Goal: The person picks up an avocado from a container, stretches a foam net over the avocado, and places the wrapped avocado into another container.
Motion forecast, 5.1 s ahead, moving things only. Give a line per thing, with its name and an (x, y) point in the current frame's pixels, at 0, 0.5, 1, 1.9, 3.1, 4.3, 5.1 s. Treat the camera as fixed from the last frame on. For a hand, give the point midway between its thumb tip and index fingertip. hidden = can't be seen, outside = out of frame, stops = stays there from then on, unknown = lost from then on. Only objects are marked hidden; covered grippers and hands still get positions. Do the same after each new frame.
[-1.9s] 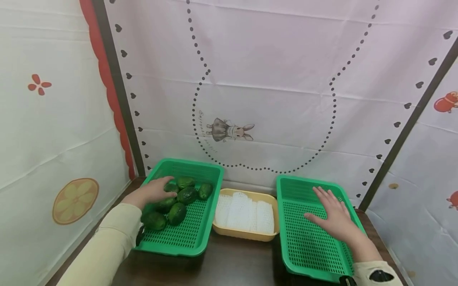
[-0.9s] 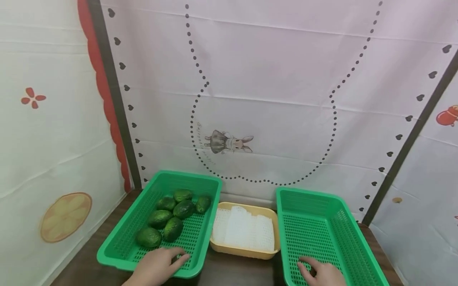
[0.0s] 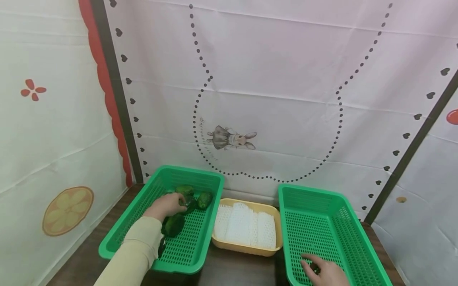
green avocado: (174, 226) (174, 226) (176, 231) (188, 212) (201, 212) (229, 231) (243, 247)
left hand: (178, 207) (177, 216) (180, 224) (185, 210) (196, 208) (223, 228) (238, 245)
right hand: (289, 258) (290, 259) (290, 257) (290, 257) (305, 262) (282, 275) (282, 273)

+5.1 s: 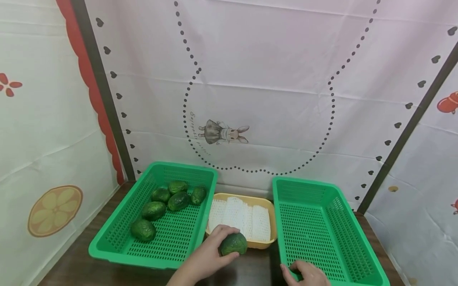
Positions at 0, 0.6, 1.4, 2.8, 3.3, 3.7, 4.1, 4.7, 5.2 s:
green avocado: (233, 245) (236, 252) (236, 262) (237, 263) (236, 263) (237, 266) (236, 268) (234, 271) (234, 271)
left hand: (232, 241) (233, 247) (234, 257) (234, 262) (234, 261) (234, 261) (233, 263) (228, 240) (207, 225)
right hand: (276, 266) (276, 266) (277, 266) (267, 235) (267, 234) (267, 235) (267, 235) (262, 221) (229, 200)

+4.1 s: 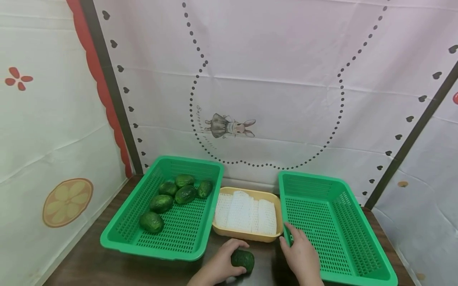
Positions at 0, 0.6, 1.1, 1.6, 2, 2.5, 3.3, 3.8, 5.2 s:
white foam net sleeve: (240, 210) (240, 210) (240, 210) (237, 205) (240, 206) (242, 214) (249, 216) (244, 224) (244, 228)
left hand: (240, 256) (235, 233) (214, 218) (213, 219) (213, 220) (213, 221) (214, 220) (226, 228) (227, 232)
right hand: (273, 229) (269, 216) (235, 195) (227, 199) (231, 193) (242, 202) (255, 213) (248, 225) (250, 225)

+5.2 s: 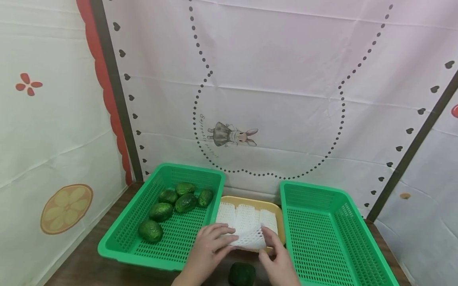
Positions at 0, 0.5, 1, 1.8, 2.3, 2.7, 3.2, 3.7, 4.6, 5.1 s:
green avocado: (242, 275) (242, 275) (244, 274) (273, 241) (274, 234) (273, 241) (263, 241) (258, 240) (250, 242) (248, 238)
white foam net sleeve: (247, 237) (243, 236) (242, 234) (241, 238) (241, 242) (239, 245) (238, 245) (238, 241) (239, 244) (238, 240)
left hand: (228, 241) (224, 235) (224, 232) (221, 231) (221, 231) (220, 231) (222, 233) (227, 238) stops
right hand: (252, 235) (244, 265) (236, 273) (267, 237) (271, 229) (269, 230) (256, 236) (255, 237) (256, 240) (247, 239)

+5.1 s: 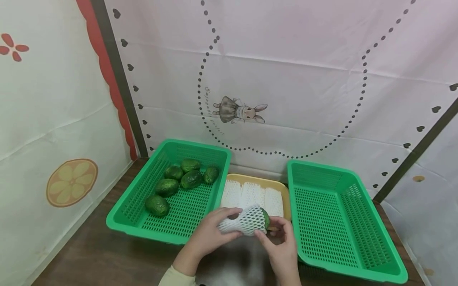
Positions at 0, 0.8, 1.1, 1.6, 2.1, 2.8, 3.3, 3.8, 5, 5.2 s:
green avocado: (254, 220) (249, 220) (247, 219) (247, 218) (246, 221) (245, 220) (247, 222) (249, 218) stops
right hand: (253, 220) (249, 222) (244, 225) (249, 220) (243, 225) (249, 221) (253, 217) (248, 217) (250, 212) (247, 212)

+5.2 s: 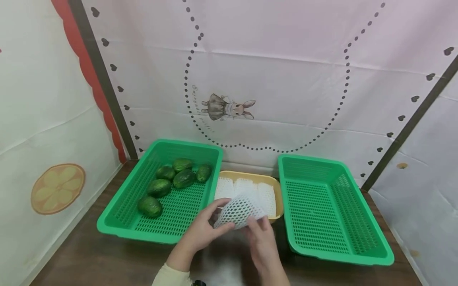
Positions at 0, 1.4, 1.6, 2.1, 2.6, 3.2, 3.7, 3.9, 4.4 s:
green avocado: (240, 211) (309, 163) (306, 165) (295, 181) stops
white foam net sleeve: (240, 211) (309, 165) (306, 166) (295, 183) stops
left hand: (224, 210) (207, 202) stops
right hand: (238, 207) (303, 159) (303, 160) (291, 178) (288, 181) (289, 178) (297, 154) (297, 158) (276, 215)

